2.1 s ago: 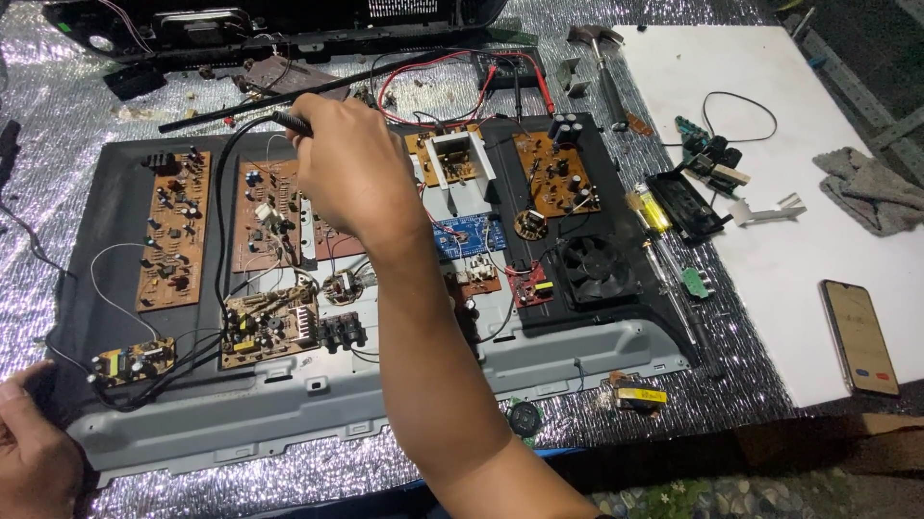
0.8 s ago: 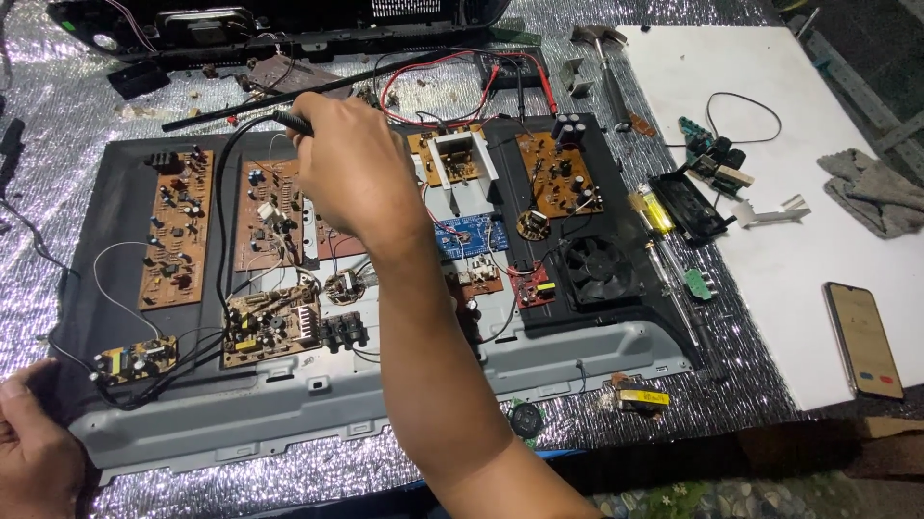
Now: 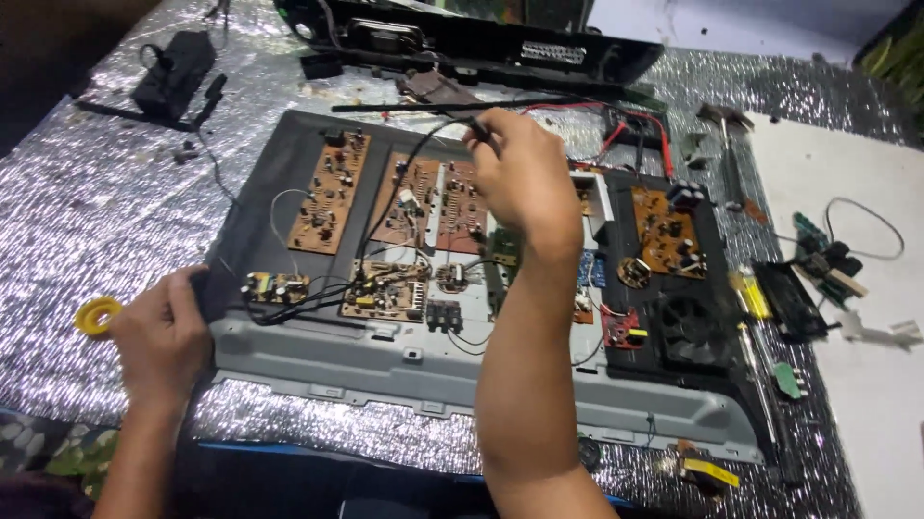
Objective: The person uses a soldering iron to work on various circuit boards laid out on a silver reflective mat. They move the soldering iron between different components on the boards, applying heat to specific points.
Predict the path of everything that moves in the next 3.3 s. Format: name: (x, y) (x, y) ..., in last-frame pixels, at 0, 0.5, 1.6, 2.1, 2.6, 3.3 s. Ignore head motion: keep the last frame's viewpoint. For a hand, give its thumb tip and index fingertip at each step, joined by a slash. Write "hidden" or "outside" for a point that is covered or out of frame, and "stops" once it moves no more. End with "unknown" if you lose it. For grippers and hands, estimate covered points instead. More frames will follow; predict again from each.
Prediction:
soldering iron with black cord: (484, 134) (493, 136) (492, 133) (497, 129) (458, 130) (484, 136)
left hand: (180, 276)/(204, 270) (179, 283)/(204, 274) (178, 276)/(209, 286) (179, 276)/(211, 287) (177, 285)/(204, 275) (180, 281)/(204, 272)
right hand: (473, 144)/(464, 143) (491, 149)/(474, 150) (486, 151)/(476, 140) (488, 147)/(477, 138) (455, 147)/(443, 126) (480, 152)/(480, 124)

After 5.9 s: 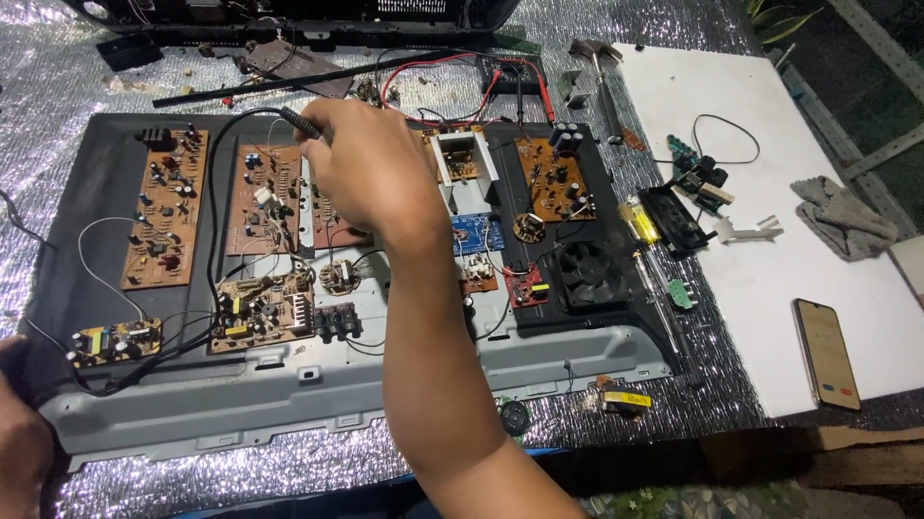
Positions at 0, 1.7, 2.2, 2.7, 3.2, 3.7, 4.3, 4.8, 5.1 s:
soldering iron with black cord: (306, 127) (312, 134) (269, 158) (412, 181) (461, 220) (414, 221) (406, 227) (432, 210) (439, 202)
small circuit board with yellow transformer: (115, 343) (115, 343) (115, 343) (104, 346) (107, 321) (65, 340) (31, 363) (166, 257) (181, 284)
right hand: (314, 159)/(301, 137) (309, 150)/(302, 127) (275, 170)/(255, 146) (328, 140)/(318, 133) (435, 183)/(430, 169) (406, 179)/(398, 162) (397, 182)/(399, 142) (424, 154)/(424, 119) (433, 145)/(433, 114)

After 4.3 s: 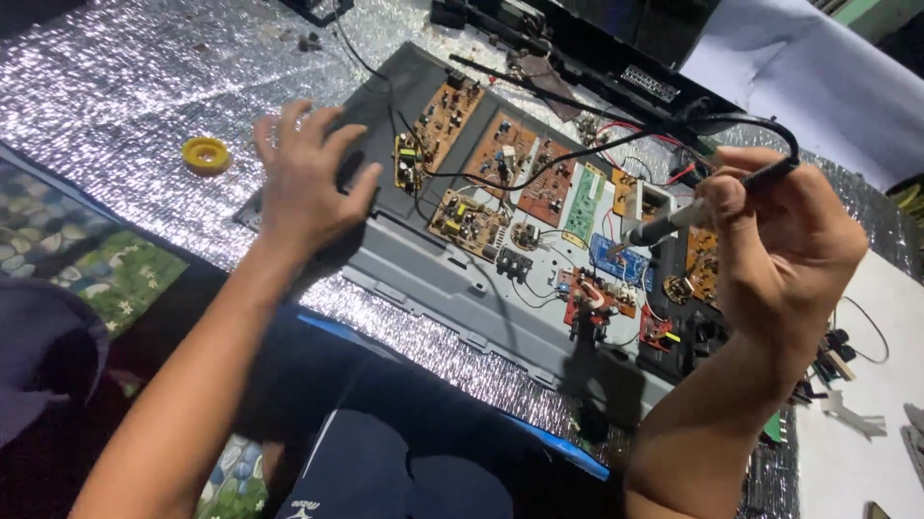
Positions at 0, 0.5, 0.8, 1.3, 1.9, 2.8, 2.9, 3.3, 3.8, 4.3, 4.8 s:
soldering iron with black cord: (690, 215) (714, 214) (717, 213) (725, 209) (725, 208) (749, 198) (760, 193) (836, 207) (859, 209) (826, 215) (737, 243)
small circuit board with yellow transformer: (409, 161) (415, 157) (410, 180) (407, 194) (400, 202) (394, 190) stops
left hand: (379, 167)/(361, 128) (429, 169)/(399, 137) (415, 151)/(380, 153) (412, 154)/(385, 152) (413, 159)/(379, 171) (372, 383)/(390, 379) (369, 389)/(384, 390) (364, 399)/(378, 398) (356, 290)/(360, 322) (316, 402)/(309, 444) (382, 426)/(368, 443)
right hand: (722, 180)/(728, 159) (749, 174)/(757, 153) (754, 172)/(759, 154) (762, 164)/(769, 147) (761, 164)/(768, 148) (815, 164)/(821, 142) (834, 165)/(840, 141) outside outside (909, 183)/(896, 187) (755, 192)/(750, 192)

